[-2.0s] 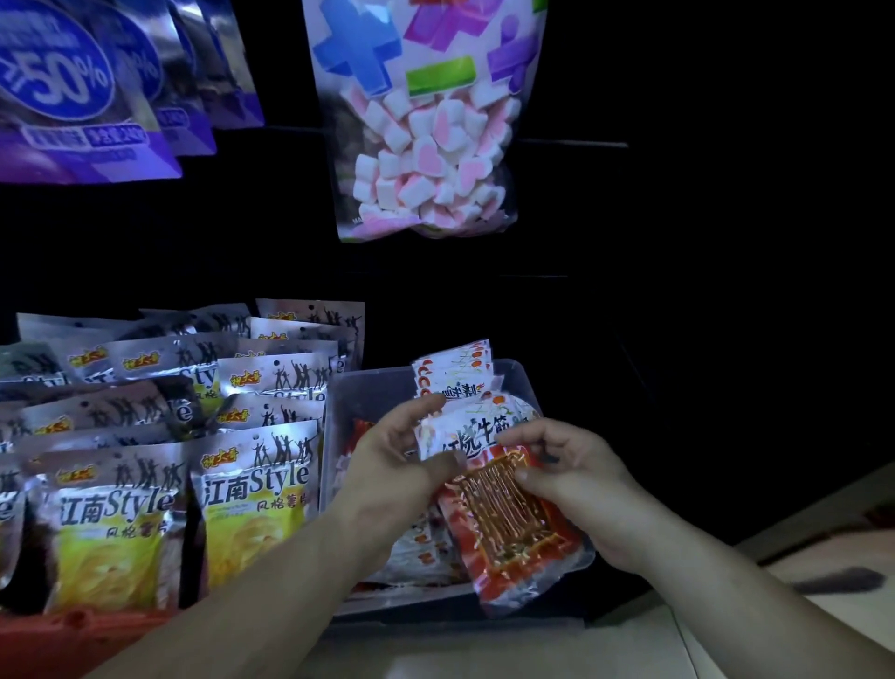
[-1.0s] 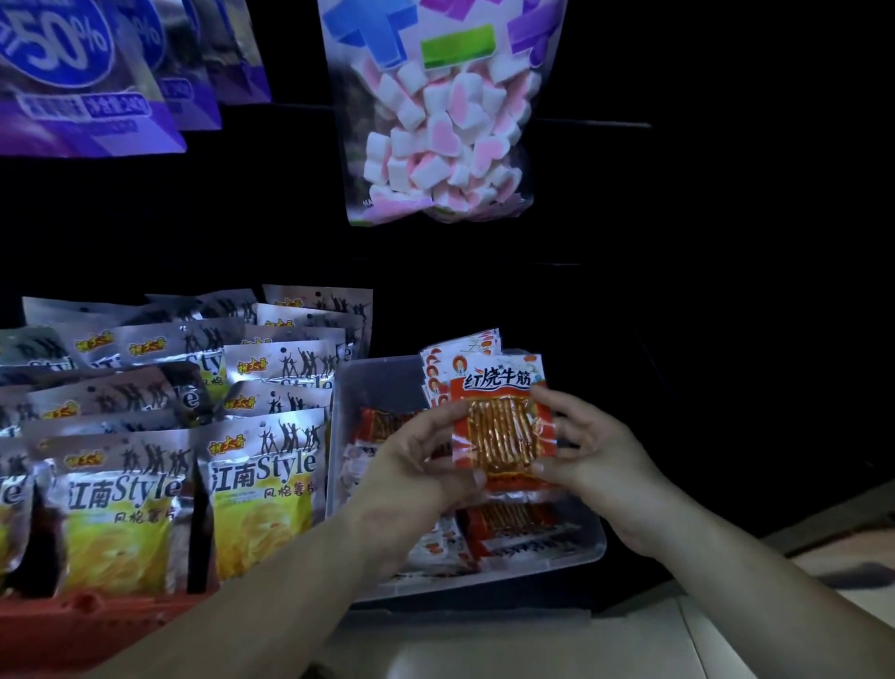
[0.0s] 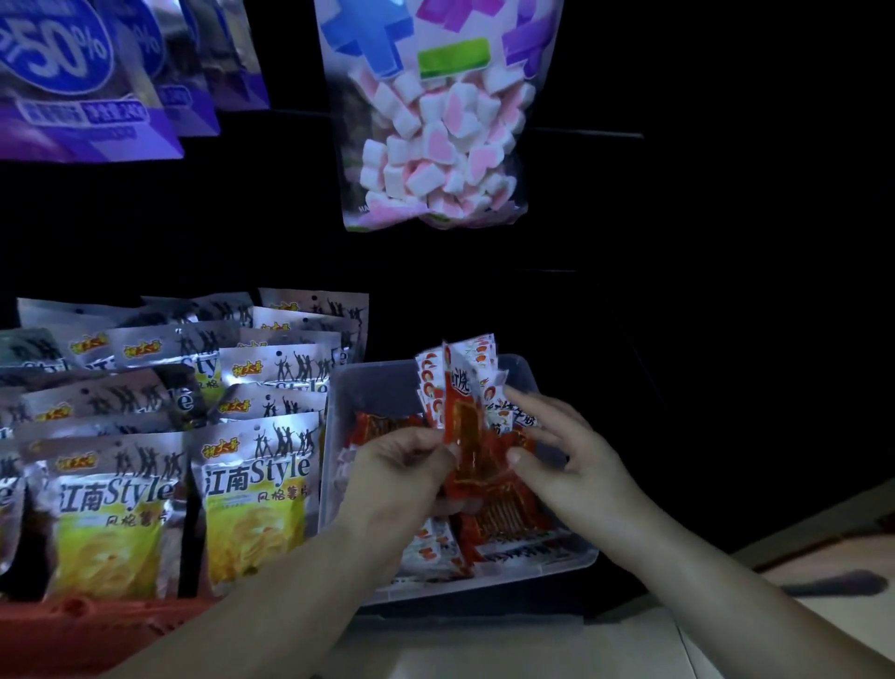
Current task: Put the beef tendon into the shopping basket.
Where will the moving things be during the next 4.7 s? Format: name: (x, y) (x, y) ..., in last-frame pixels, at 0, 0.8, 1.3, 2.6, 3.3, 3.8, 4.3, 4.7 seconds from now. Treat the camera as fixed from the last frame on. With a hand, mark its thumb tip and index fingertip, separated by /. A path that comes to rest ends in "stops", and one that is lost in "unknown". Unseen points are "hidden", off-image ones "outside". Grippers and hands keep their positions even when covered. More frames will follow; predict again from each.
red and white beef tendon packet: (467, 427) (503, 484) (482, 439) (463, 450) (486, 434) hidden hidden hidden
red and white beef tendon packet: hidden hidden hidden hidden hidden (505, 505) (489, 462) (471, 417)
left hand: (458, 445)/(471, 445) (468, 459)/(464, 397) (464, 471)/(454, 414) (419, 452)/(428, 422) (428, 458)/(440, 437) (455, 442)/(452, 403) (440, 434)/(418, 398) (463, 467)/(444, 448)
right hand: (506, 450)/(504, 385) (511, 456)/(515, 393) (529, 484)/(518, 399) (467, 427)/(469, 385) (520, 405)/(511, 400) (509, 460)/(504, 426) (533, 456)/(523, 423) (524, 444)/(510, 412)

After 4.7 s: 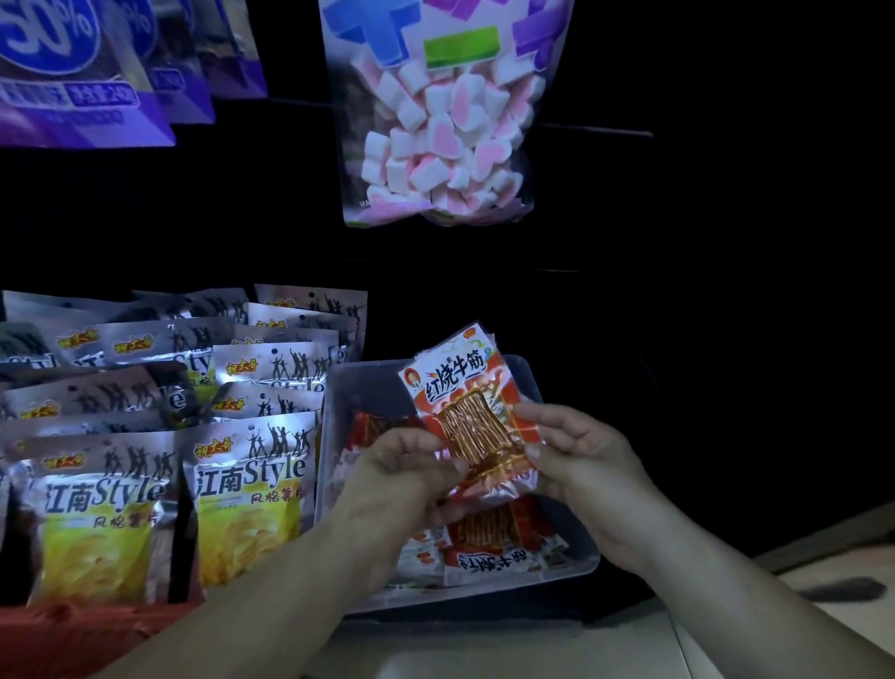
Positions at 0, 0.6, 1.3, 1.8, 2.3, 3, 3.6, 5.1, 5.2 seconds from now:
red and white beef tendon packet: (473, 420) (477, 414) (510, 452) (499, 434) (507, 448) (488, 463) (482, 448) hidden hidden
red and white beef tendon packet: hidden hidden hidden hidden hidden hidden hidden (497, 503) (506, 519)
left hand: (464, 471)/(444, 451) (466, 482)/(449, 409) (463, 463)/(465, 431) (478, 485)/(468, 425) (453, 493)/(478, 466) (463, 458)/(478, 414) (416, 468)/(439, 426) (477, 491)/(466, 421) (482, 495)/(470, 425)
right hand: (526, 448)/(513, 415) (539, 456)/(533, 424) (535, 440)/(523, 405) (513, 460)/(520, 393) (534, 418)/(563, 364) (515, 395)/(513, 366) (517, 547)/(508, 515) (513, 479)/(513, 444) (520, 489)/(507, 448)

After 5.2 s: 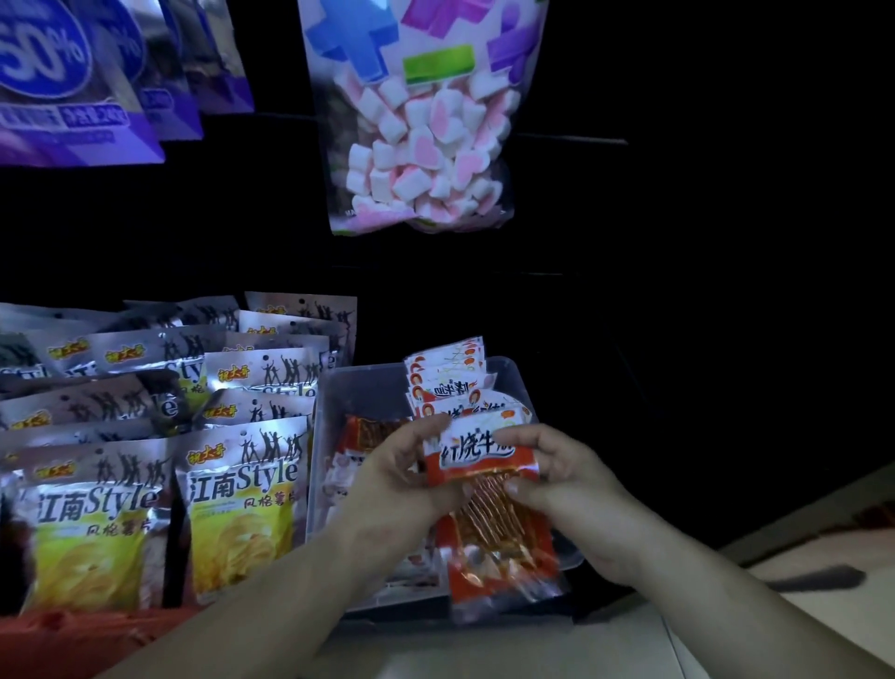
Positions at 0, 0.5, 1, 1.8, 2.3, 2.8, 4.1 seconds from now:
red and white beef tendon packet: (492, 515) (497, 473) (477, 434) (504, 507) (508, 482) (495, 456) (477, 435)
left hand: (469, 492)/(457, 425) (442, 465)/(445, 418) (467, 491)/(459, 427) (470, 468)/(464, 432) (487, 508)/(490, 461) (481, 521)/(477, 445) (418, 461)/(423, 431)
right hand: (506, 486)/(493, 446) (526, 468)/(524, 416) (520, 491)/(506, 432) (511, 478)/(511, 389) (518, 452)/(519, 405) (519, 474)/(520, 401) (490, 421)/(484, 374)

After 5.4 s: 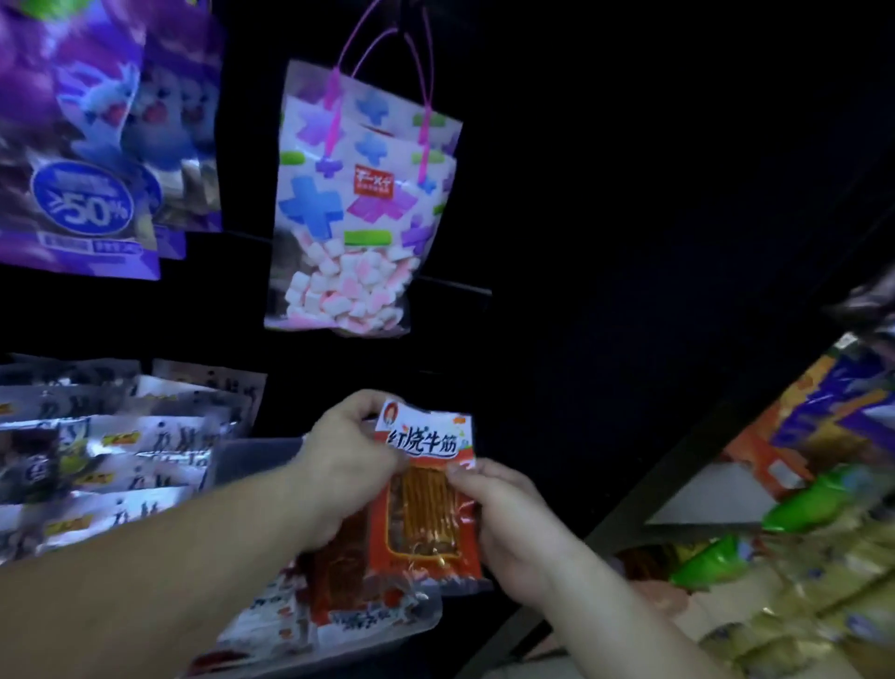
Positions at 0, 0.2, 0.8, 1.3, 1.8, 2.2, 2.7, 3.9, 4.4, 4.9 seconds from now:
red and white beef tendon packet: (424, 501) (444, 536) (429, 489) (405, 466) (446, 532) (437, 479) (383, 482) (351, 509) hidden hidden
red and white beef tendon packet: hidden hidden hidden hidden hidden hidden hidden hidden (381, 511) (347, 507)
left hand: (404, 464)/(409, 417) (421, 495)/(437, 442) (421, 525)/(441, 468) (383, 520)/(415, 512) (413, 505)/(420, 474) (411, 539)/(414, 487) (390, 483)/(387, 460) unknown
right hand: (442, 474)/(436, 478) (453, 483)/(463, 446) (437, 479)/(458, 410) (434, 468)/(464, 396) (450, 483)/(473, 411) (447, 483)/(447, 440) (415, 481)/(399, 460) (425, 536)/(417, 527) (410, 497)/(392, 493) (375, 539)/(349, 527)

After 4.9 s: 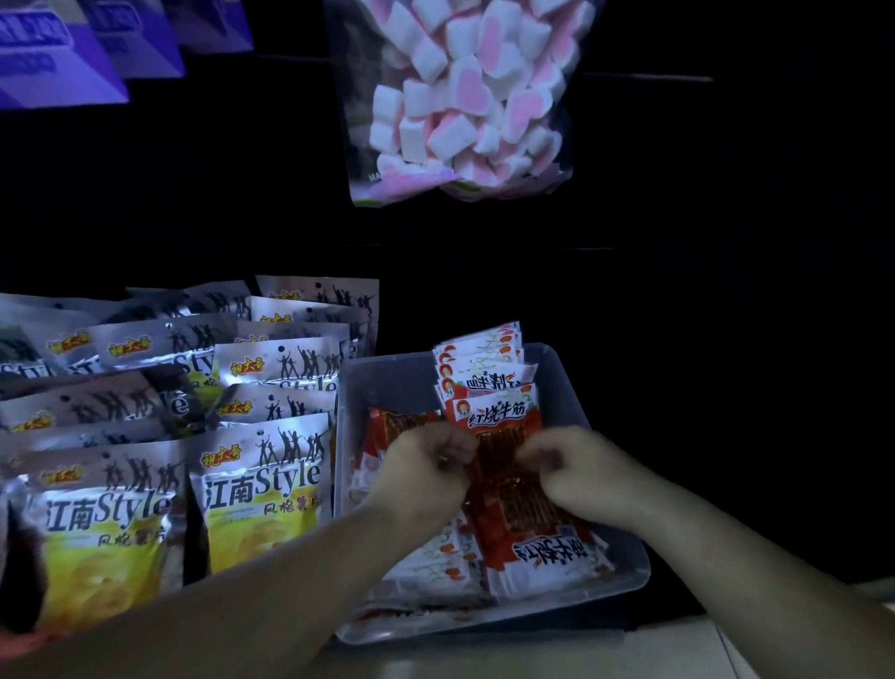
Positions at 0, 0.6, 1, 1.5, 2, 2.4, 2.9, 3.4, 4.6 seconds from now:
red and white beef tendon packet: (499, 434) (490, 396) hidden hidden hidden hidden hidden hidden hidden
red and white beef tendon packet: hidden hidden (523, 452) (544, 449) (547, 426) (507, 441) (527, 503) (531, 465) (506, 436)
left hand: (442, 474)/(477, 459) (444, 439)/(465, 419) (500, 424)/(494, 403) (515, 450)/(514, 398) (497, 470)/(506, 411) (511, 446)/(501, 402) (512, 440)/(506, 402) (507, 465)/(508, 420) (478, 461)/(473, 423)
right hand: (541, 472)/(505, 458) (519, 422)/(525, 418) (547, 401)/(576, 353) (561, 443)/(573, 381) (566, 493)/(574, 374) (545, 462)/(534, 394) (542, 447)/(545, 384) (560, 465)/(556, 398) (540, 435)/(527, 438)

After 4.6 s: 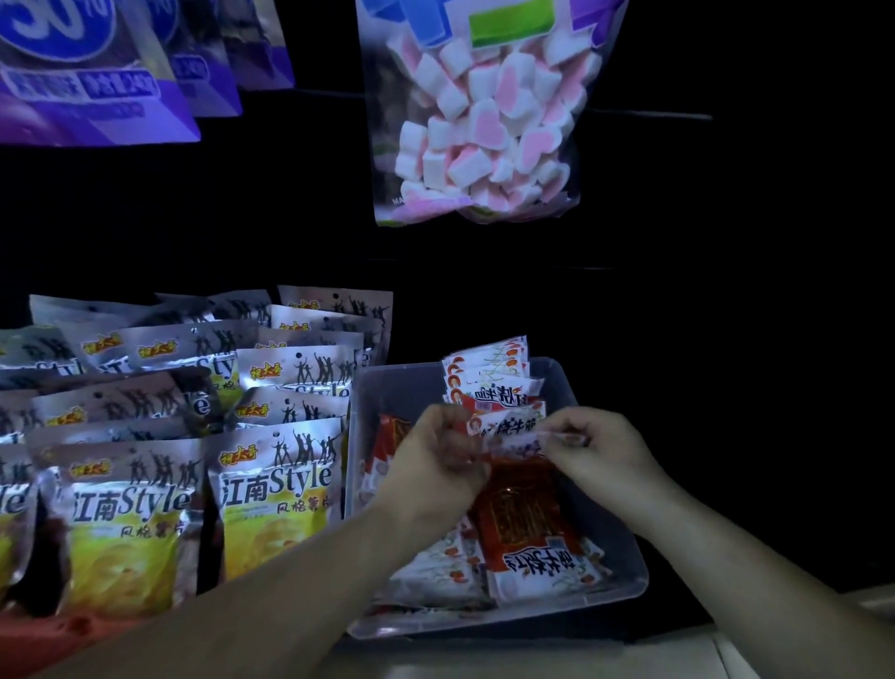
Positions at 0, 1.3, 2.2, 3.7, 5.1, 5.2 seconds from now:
red and white beef tendon packet: (512, 445) (491, 422) hidden hidden hidden hidden
red and white beef tendon packet: hidden hidden (516, 444) (543, 485) (564, 429) (575, 450)
left hand: (484, 468)/(480, 431) (442, 468)/(466, 461) (506, 444)/(495, 424) (497, 448)/(503, 400) (560, 501)/(582, 495) (555, 487)/(572, 486)
right hand: (544, 445)/(532, 448) (526, 434)/(523, 410) (512, 414)/(522, 417) (557, 466)/(553, 412) (552, 416)/(547, 370) (578, 419)/(567, 375)

